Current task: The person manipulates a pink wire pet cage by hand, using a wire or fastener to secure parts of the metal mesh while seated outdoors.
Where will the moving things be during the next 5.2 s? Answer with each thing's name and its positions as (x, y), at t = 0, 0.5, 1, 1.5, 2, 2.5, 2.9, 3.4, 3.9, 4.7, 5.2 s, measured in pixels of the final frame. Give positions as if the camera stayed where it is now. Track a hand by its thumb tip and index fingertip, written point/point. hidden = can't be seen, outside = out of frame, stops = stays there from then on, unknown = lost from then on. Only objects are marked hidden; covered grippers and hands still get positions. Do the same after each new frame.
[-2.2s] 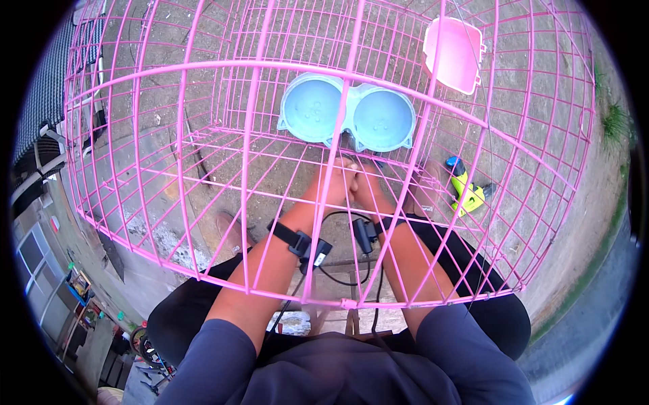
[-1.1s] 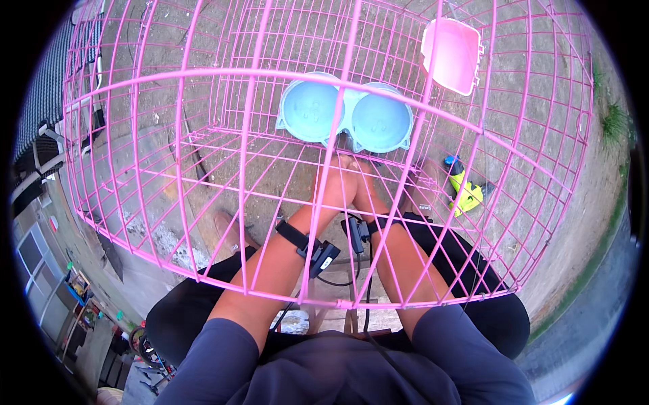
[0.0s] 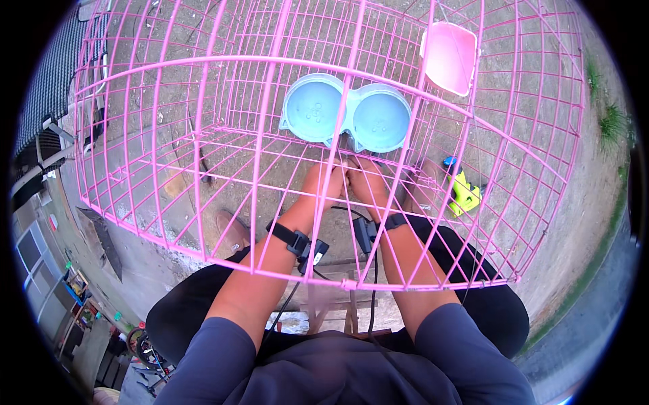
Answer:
pink wire pet cage: (330, 127) (330, 113) (340, 80) (345, 56) (287, 93) (253, 158) (254, 163) (279, 244) (301, 205) (290, 195) (283, 199)
blue double pet bowl: (346, 113) (348, 114) (352, 114) (349, 123) (292, 194) (225, 216) (222, 218) (216, 245) (233, 202) (270, 142) (267, 146)
left hand: (346, 166)/(344, 175) (331, 170)/(332, 156) (329, 164)/(325, 147) (302, 154)/(311, 149) (193, 179)/(198, 139) (164, 225)/(155, 191) (167, 228)/(165, 198) (119, 181)/(114, 150) (129, 201)/(139, 187) (119, 230)/(133, 222) (120, 232)/(132, 224)
right hand: (348, 162)/(350, 167) (359, 171)/(357, 171) (331, 276)/(321, 250) (557, 166)/(572, 140) (462, 217)/(455, 185) (370, 336)/(363, 316) (459, 218)/(443, 192) (356, 336)/(341, 313) (403, 216)/(396, 198) (308, 180)/(285, 162) (302, 168)/(287, 153)

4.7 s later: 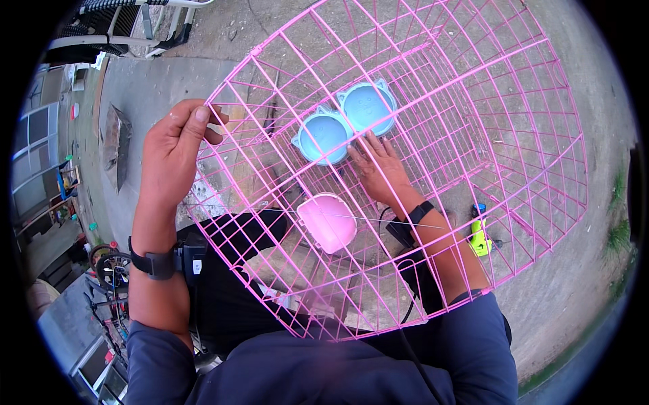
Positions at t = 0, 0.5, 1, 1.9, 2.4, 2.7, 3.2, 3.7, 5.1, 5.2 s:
pink wire pet cage: (385, 157) (381, 157) (385, 156) (388, 159) (388, 161) (385, 171) (386, 175) (397, 152) (460, 120) (454, 124)
blue double pet bowl: (346, 123) (342, 126) (339, 128) (345, 122) (345, 122) (339, 135) (323, 150) (320, 145) (394, 147) (389, 149)
left hand: (205, 109)/(218, 113) (206, 111)/(217, 114) (206, 111)/(218, 112) (205, 108)/(218, 108) (203, 107)/(217, 107) (209, 103)/(221, 105) (231, 82)/(237, 93) (237, 99)/(251, 112) (327, 191)/(340, 181) (323, 186)/(335, 178)
right hand: (363, 170)/(351, 146) (363, 157)/(355, 139) (358, 160)/(350, 140) (368, 164)/(362, 138) (367, 168)/(364, 138) (390, 183)/(392, 152) (483, 241)/(459, 224) (542, 197)/(510, 170) (575, 243)/(586, 228) (550, 267)/(557, 252)

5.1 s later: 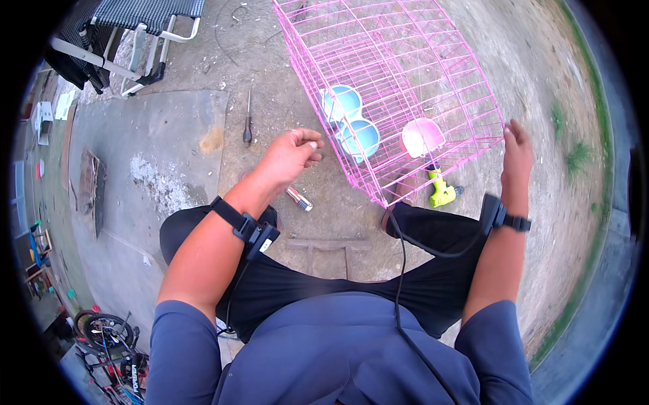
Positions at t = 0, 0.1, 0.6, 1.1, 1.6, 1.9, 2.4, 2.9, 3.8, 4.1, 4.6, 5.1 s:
pink wire pet cage: (390, 89) (387, 91) (395, 90) (397, 100) (389, 113) (378, 121) (366, 130) (359, 135) (355, 142) stops
blue double pet bowl: (350, 122) (347, 122) (359, 121) (369, 120) (372, 126) (369, 127) (368, 132) stops
left hand: (315, 145)/(321, 140) (310, 146)/(316, 142) (294, 149)/(293, 143) (339, 145)/(334, 143) (346, 148)/(344, 152) (346, 151)/(343, 152) (340, 161)/(339, 158) (338, 150)/(335, 151) (347, 157)/(341, 158) (345, 159)/(339, 159) (337, 153)/(337, 151) (333, 150)/(335, 149)
right hand: (506, 129)/(512, 119) (497, 152)/(499, 146) (479, 139)/(485, 130) (466, 193)/(459, 193) (347, 158)/(349, 151) (349, 155)/(343, 153) (356, 160)/(350, 159) (346, 157)/(340, 159) (344, 159)/(338, 158) (345, 160)/(340, 161) (345, 161)/(343, 163) (349, 164)/(346, 166)

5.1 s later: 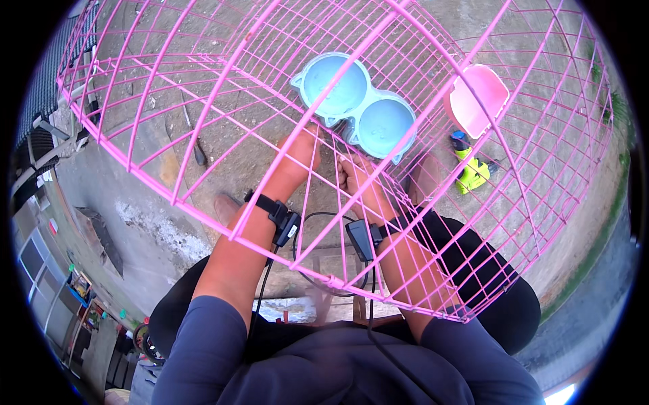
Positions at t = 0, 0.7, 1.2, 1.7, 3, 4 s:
blue double pet bowl: (359, 105) (367, 110) (354, 99) (347, 91) (354, 99) (354, 99)
left hand: (315, 141)/(318, 137) (343, 169)/(344, 175) (354, 164)/(355, 169) (355, 151)/(355, 160) (361, 164)/(360, 166) (373, 163)/(374, 167)
right hand: (341, 158)/(337, 164) (353, 167)/(347, 173) (363, 160)/(352, 168) (362, 159)/(351, 165) (363, 171)/(357, 171) (376, 165)/(371, 170)

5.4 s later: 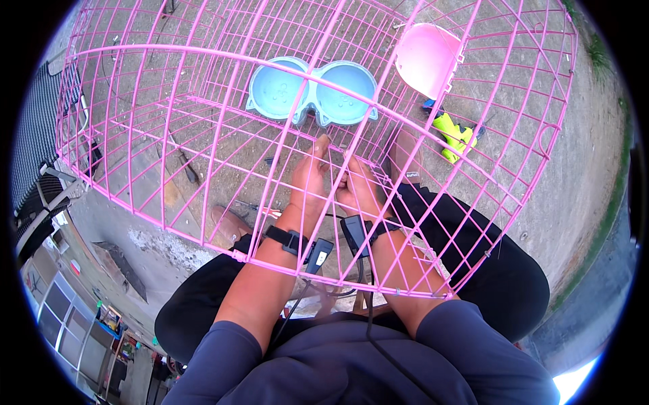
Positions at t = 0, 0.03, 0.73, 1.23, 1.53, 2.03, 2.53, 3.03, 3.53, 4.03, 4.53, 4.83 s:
blue double pet bowl: (312, 91) (313, 91) (321, 93) (329, 95) (333, 96) (337, 104) (335, 104) (336, 103) (340, 102) (333, 106) stops
left hand: (317, 147)/(324, 138) (319, 146)/(324, 137) (326, 144)/(335, 140) (281, 140)/(289, 142) (284, 141)/(290, 138) (282, 141)/(291, 136) (293, 155)/(304, 153) (310, 160)/(312, 154) (307, 159)/(309, 155) (299, 156)/(303, 148) (306, 154)/(311, 152) (321, 151)/(324, 153)
right hand: (346, 153)/(346, 160) (347, 153)/(345, 159) (347, 156)/(343, 161) (348, 159)/(346, 164) (349, 161)/(348, 167) (345, 168)/(347, 173) (342, 169)/(342, 176) stops

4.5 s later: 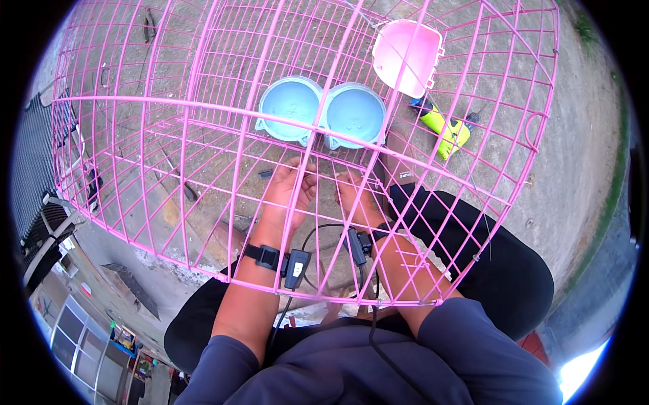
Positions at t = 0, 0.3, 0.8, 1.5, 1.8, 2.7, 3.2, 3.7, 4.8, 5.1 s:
left hand: (300, 163)/(304, 160) (314, 158)/(318, 160) (308, 171)/(310, 157) (310, 171)/(311, 157) (318, 170)/(314, 163) (319, 170)/(316, 164) (307, 171)/(308, 165) (299, 165)/(298, 161) (307, 168)/(305, 166) (310, 168)/(310, 168)
right hand: (335, 176)/(335, 181) (338, 178)/(337, 183) (335, 182)/(338, 184) (327, 184)/(332, 184) (322, 180)/(325, 180) (321, 181)/(322, 180) (324, 175)/(331, 185) (321, 180)/(327, 189) (320, 180)/(323, 185) (322, 177)/(330, 183)

